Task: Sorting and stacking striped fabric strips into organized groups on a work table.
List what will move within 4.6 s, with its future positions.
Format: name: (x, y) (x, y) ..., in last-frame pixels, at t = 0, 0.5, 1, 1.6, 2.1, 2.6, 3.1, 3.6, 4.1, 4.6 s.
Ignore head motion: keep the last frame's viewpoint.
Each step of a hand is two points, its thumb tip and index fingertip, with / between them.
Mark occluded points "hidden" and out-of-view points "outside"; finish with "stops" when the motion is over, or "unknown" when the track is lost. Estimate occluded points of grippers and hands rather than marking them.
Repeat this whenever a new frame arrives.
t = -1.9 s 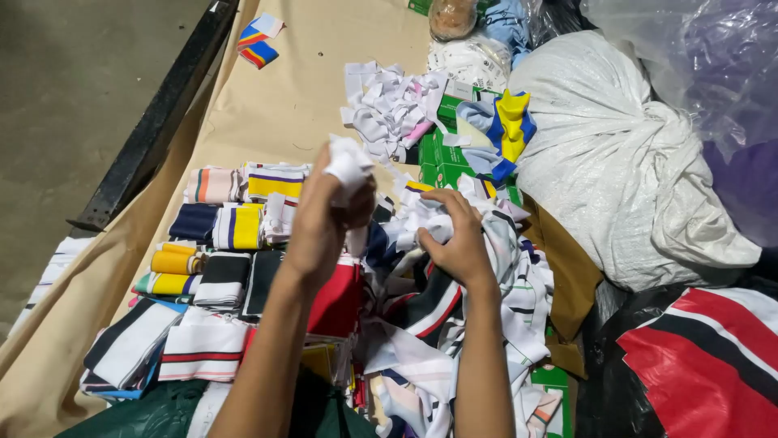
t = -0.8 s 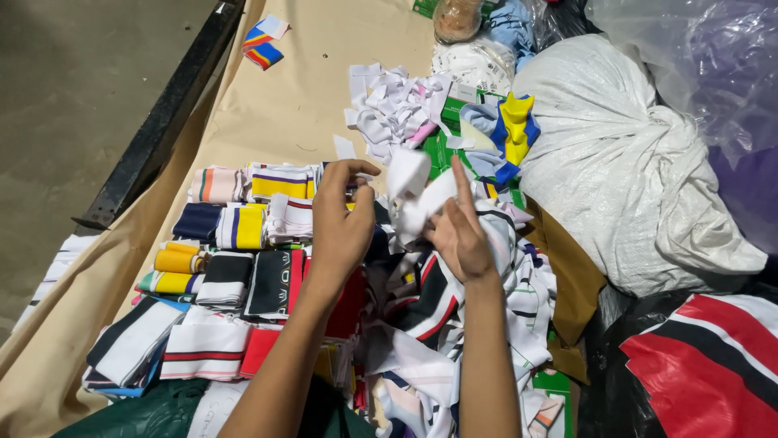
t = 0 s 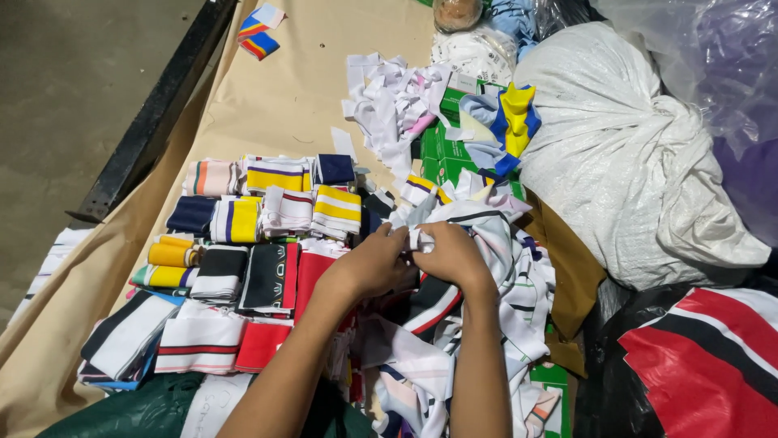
white fabric strip with yellow and purple stripes: (421, 189) (421, 189) (429, 212) (454, 211) (449, 188) (455, 192) (455, 191) (409, 189) (409, 208) (421, 213)
bunch of white fabric scraps: hidden hidden hidden hidden hidden hidden hidden hidden (430, 230) (373, 186)
left hand: (406, 267)/(408, 235) (426, 283)/(407, 280) (421, 295)/(407, 273) (420, 298)/(407, 254) (427, 315)/(428, 311) (442, 253)/(423, 206) (443, 235)/(437, 212) (401, 198)/(406, 202) (420, 239)/(419, 231) (362, 164)/(383, 171)
right hand: (410, 254)/(411, 248) (417, 232)/(434, 203) (421, 231)/(434, 228) (426, 244)/(433, 244) (396, 249)/(389, 217) (415, 219)/(411, 209) (470, 207)/(464, 186) (419, 261)/(420, 210) (438, 208)/(440, 198) (447, 195)/(446, 196)

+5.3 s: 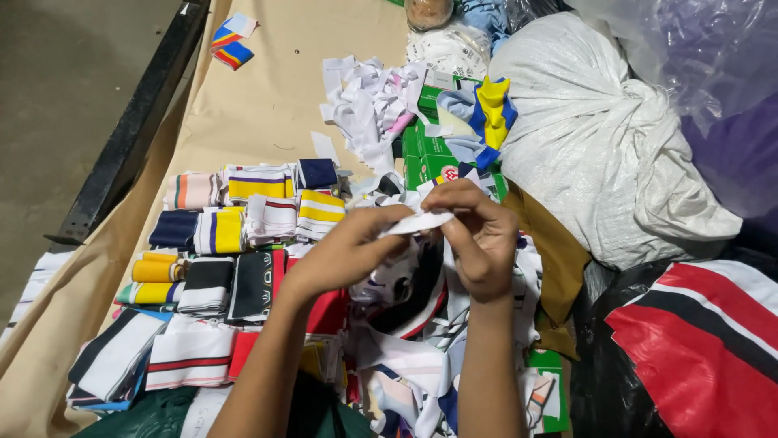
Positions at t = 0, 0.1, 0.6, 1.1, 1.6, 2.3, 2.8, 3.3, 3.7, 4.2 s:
bunch of white fabric scraps: (416, 224) (378, 201) (301, 179) (296, 198) (376, 199) (401, 206) hidden hidden hidden hidden
left hand: (404, 242)/(428, 227) (376, 203)/(397, 204) (309, 156)/(313, 178) (280, 149)/(287, 163) (367, 188)/(376, 209) (403, 253)/(400, 230) (421, 287)/(411, 258) (418, 311)/(421, 278) (413, 287)/(407, 241) (428, 315)/(425, 279)
right hand: (441, 215)/(431, 201) (455, 207)/(439, 171) (441, 256)/(438, 231) (347, 289)/(339, 275) (391, 200)/(383, 182) (403, 189)/(398, 196) (407, 115)/(419, 135) (403, 245)/(423, 230) (432, 241)/(428, 242) (412, 211)/(421, 197)

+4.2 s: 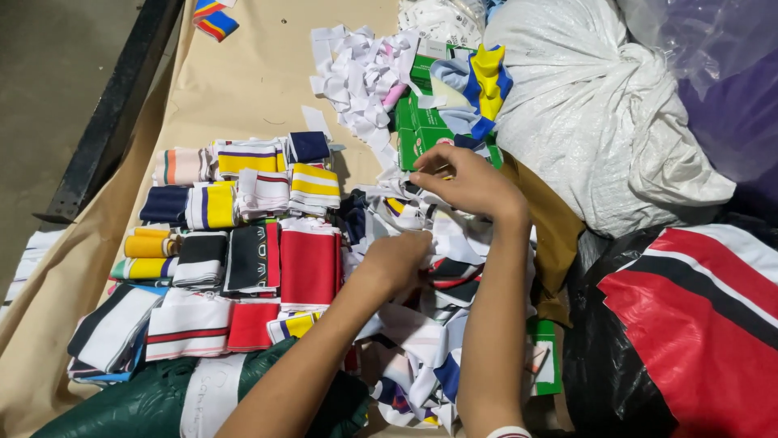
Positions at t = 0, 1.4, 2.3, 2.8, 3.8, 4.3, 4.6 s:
white fabric strip with yellow and purple stripes: (399, 209) (422, 177) (432, 169) (399, 149) (321, 117) (397, 138) (409, 110)
left hand: (428, 286)/(424, 251) (436, 213)/(414, 212) (425, 192)/(423, 163) (395, 154)/(389, 150) (304, 118)/(300, 114) (447, 211)/(436, 182) (413, 182)/(402, 210)
right hand: (409, 181)/(418, 168) (430, 194)/(425, 181) (454, 184)/(436, 181) (428, 182)/(424, 141) (383, 204)/(385, 209) (446, 157)/(438, 120) (458, 152)/(466, 81)

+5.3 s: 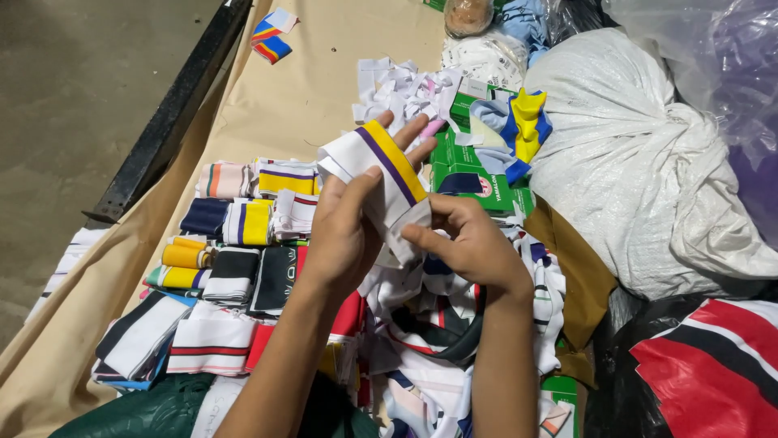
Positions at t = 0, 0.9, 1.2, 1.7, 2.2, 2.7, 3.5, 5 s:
white fabric strip with yellow and purple stripes: (379, 180) (353, 189) (357, 188) (356, 184) (371, 192) (380, 193) (339, 198) (426, 222)
left hand: (379, 165)/(391, 115) (258, 140)/(268, 101) (270, 151)/(266, 104) (260, 168)/(235, 116) (337, 146)/(370, 124) (361, 149)/(395, 128) (281, 136)/(309, 109) (453, 228)/(451, 163)
right hand: (402, 230)/(404, 232) (442, 213)/(454, 230) (451, 202)/(481, 228) (491, 213)/(503, 175) (426, 202)/(422, 189) (399, 219)/(395, 225) (400, 242)/(413, 245) (429, 200)/(429, 218)

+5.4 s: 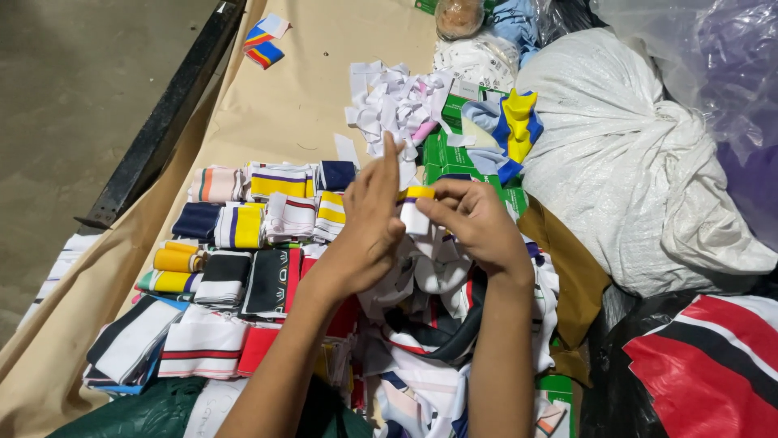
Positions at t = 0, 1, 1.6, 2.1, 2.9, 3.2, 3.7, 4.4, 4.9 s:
white fabric strip with yellow and purple stripes: (416, 209) (370, 184) (332, 202) (353, 194) (323, 170) (334, 173) (351, 201) (251, 184) (402, 227)
left hand: (407, 218)/(394, 140) (368, 166)/(397, 139) (268, 143)/(288, 119) (239, 160)/(273, 136) (334, 162)/(335, 144) (347, 171)/(361, 164) (304, 141)/(364, 168) (170, 161)/(216, 127) (385, 174)/(418, 185)
right hand: (422, 200)/(419, 202) (397, 209)/(387, 200) (400, 222)/(410, 234) (456, 210)/(455, 213) (428, 194)/(425, 208) (418, 200)/(414, 195) (423, 204)/(413, 218) (456, 183)/(465, 186) (429, 228)/(408, 196)

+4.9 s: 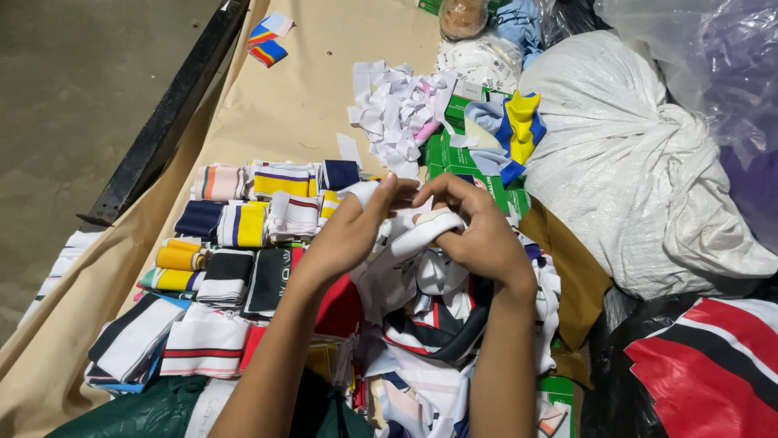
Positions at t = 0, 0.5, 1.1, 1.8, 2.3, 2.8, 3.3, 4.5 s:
white fabric strip with yellow and purple stripes: (407, 229) (431, 218) (428, 233) (388, 204) (404, 212) (448, 208) (451, 212) (458, 197)
left hand: (391, 175)/(423, 186) (409, 224)/(397, 257) (452, 289)/(426, 334) (383, 168)/(424, 144) (357, 147)/(395, 159) (420, 206)/(416, 153) (409, 213)/(419, 195) (433, 238)/(420, 232)
right hand: (434, 230)/(414, 197) (460, 182)/(461, 166) (472, 182)/(467, 159) (390, 208)/(398, 226) (434, 221)/(447, 238) (465, 196)/(455, 211) (474, 188)/(463, 212) (480, 174)/(459, 188)

